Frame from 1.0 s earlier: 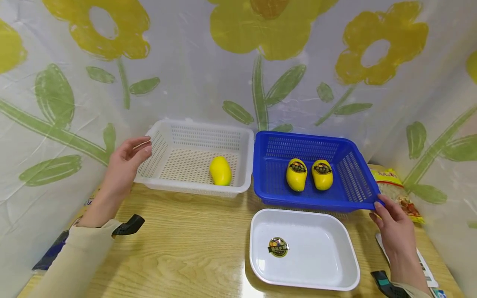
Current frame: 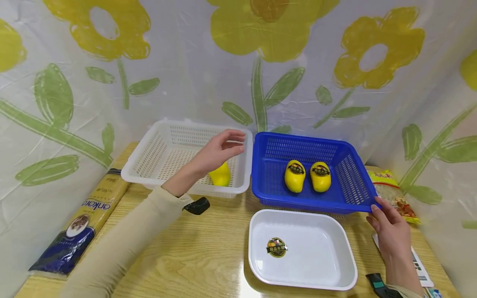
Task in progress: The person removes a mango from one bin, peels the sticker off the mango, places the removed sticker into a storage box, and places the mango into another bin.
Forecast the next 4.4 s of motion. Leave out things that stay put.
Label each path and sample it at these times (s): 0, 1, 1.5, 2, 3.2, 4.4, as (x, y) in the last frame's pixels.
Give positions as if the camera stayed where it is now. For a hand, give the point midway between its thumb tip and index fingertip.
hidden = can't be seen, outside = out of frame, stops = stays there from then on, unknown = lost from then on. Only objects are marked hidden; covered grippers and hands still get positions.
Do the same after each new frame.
yellow mango: (294, 176) (294, 176) (294, 176) (294, 176) (296, 177) (304, 149)
round black and gold sticker: (295, 169) (295, 169) (295, 169) (295, 169) (297, 168) (304, 140)
left hand: (239, 142) (285, 152) (289, 156) (288, 157) (293, 169) (300, 141)

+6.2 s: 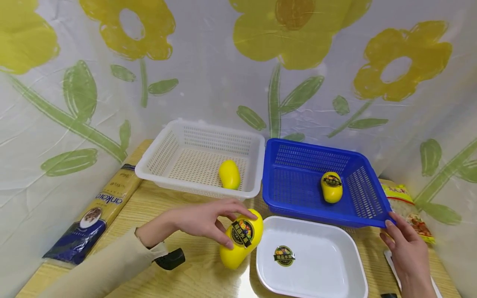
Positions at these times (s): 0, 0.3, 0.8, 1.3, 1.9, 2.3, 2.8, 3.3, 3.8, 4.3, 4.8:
yellow mango: (241, 239) (230, 246) (231, 241) (231, 240) (231, 239) stops
round black and gold sticker: (242, 233) (232, 239) (232, 233) (233, 232) (233, 232) (233, 231) (233, 230) (233, 230) stops
left hand: (240, 229) (230, 236) (230, 230) (230, 229) (230, 228) (229, 228) (230, 227) (229, 227) stops
right hand: (379, 213) (379, 213) (378, 213) (379, 212) (345, 195) (269, 216) (240, 223) (238, 229) (237, 230) (235, 227) (233, 223)

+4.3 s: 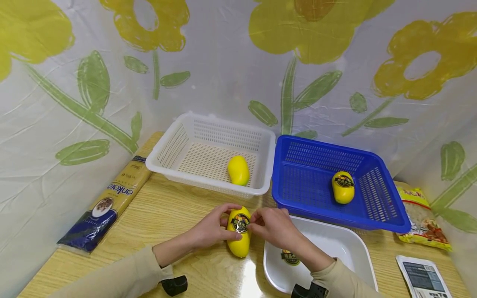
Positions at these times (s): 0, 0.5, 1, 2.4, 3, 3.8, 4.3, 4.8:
round black and gold sticker: (240, 223) (240, 223) (240, 223) (240, 224) (241, 224) (278, 216) (303, 221) (309, 247)
right hand: (244, 224) (242, 220) (243, 218) (243, 221) (243, 224) (279, 215) (303, 217) (307, 241)

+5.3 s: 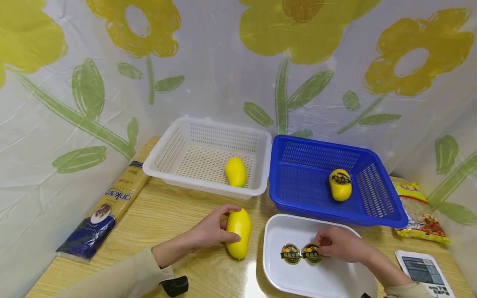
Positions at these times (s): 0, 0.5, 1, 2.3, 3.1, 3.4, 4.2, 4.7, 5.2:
left hand: (235, 222) (236, 223) (235, 222) (236, 222) (236, 222) (235, 221) (228, 213) (154, 158) (146, 163)
right hand: (310, 249) (309, 251) (310, 253) (312, 253) (311, 254) (306, 251) (262, 224) (255, 225) (250, 225)

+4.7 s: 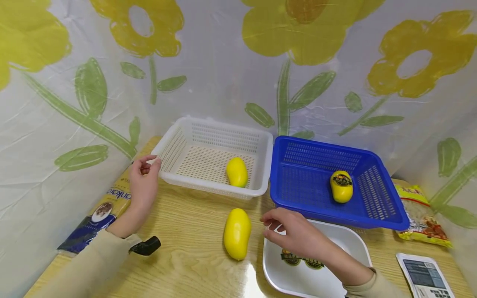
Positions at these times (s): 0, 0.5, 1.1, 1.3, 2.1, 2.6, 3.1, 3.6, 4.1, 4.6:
yellow mango: (237, 234) (237, 234) (236, 231) (236, 229) (228, 229) (225, 235) (220, 232) (222, 203) (220, 179) (220, 157)
left hand: (156, 157) (147, 162) stops
right hand: (256, 225) (251, 226) (237, 218) (230, 219) (216, 225) (212, 233) (212, 229) (216, 199) (215, 175) (212, 152)

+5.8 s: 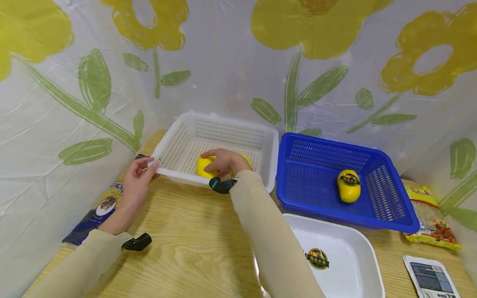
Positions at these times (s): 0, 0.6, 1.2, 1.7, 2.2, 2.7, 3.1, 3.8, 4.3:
right hand: (199, 163) (200, 166) (202, 165) (204, 158) (224, 149) (251, 176) (283, 206) (344, 222) (411, 218)

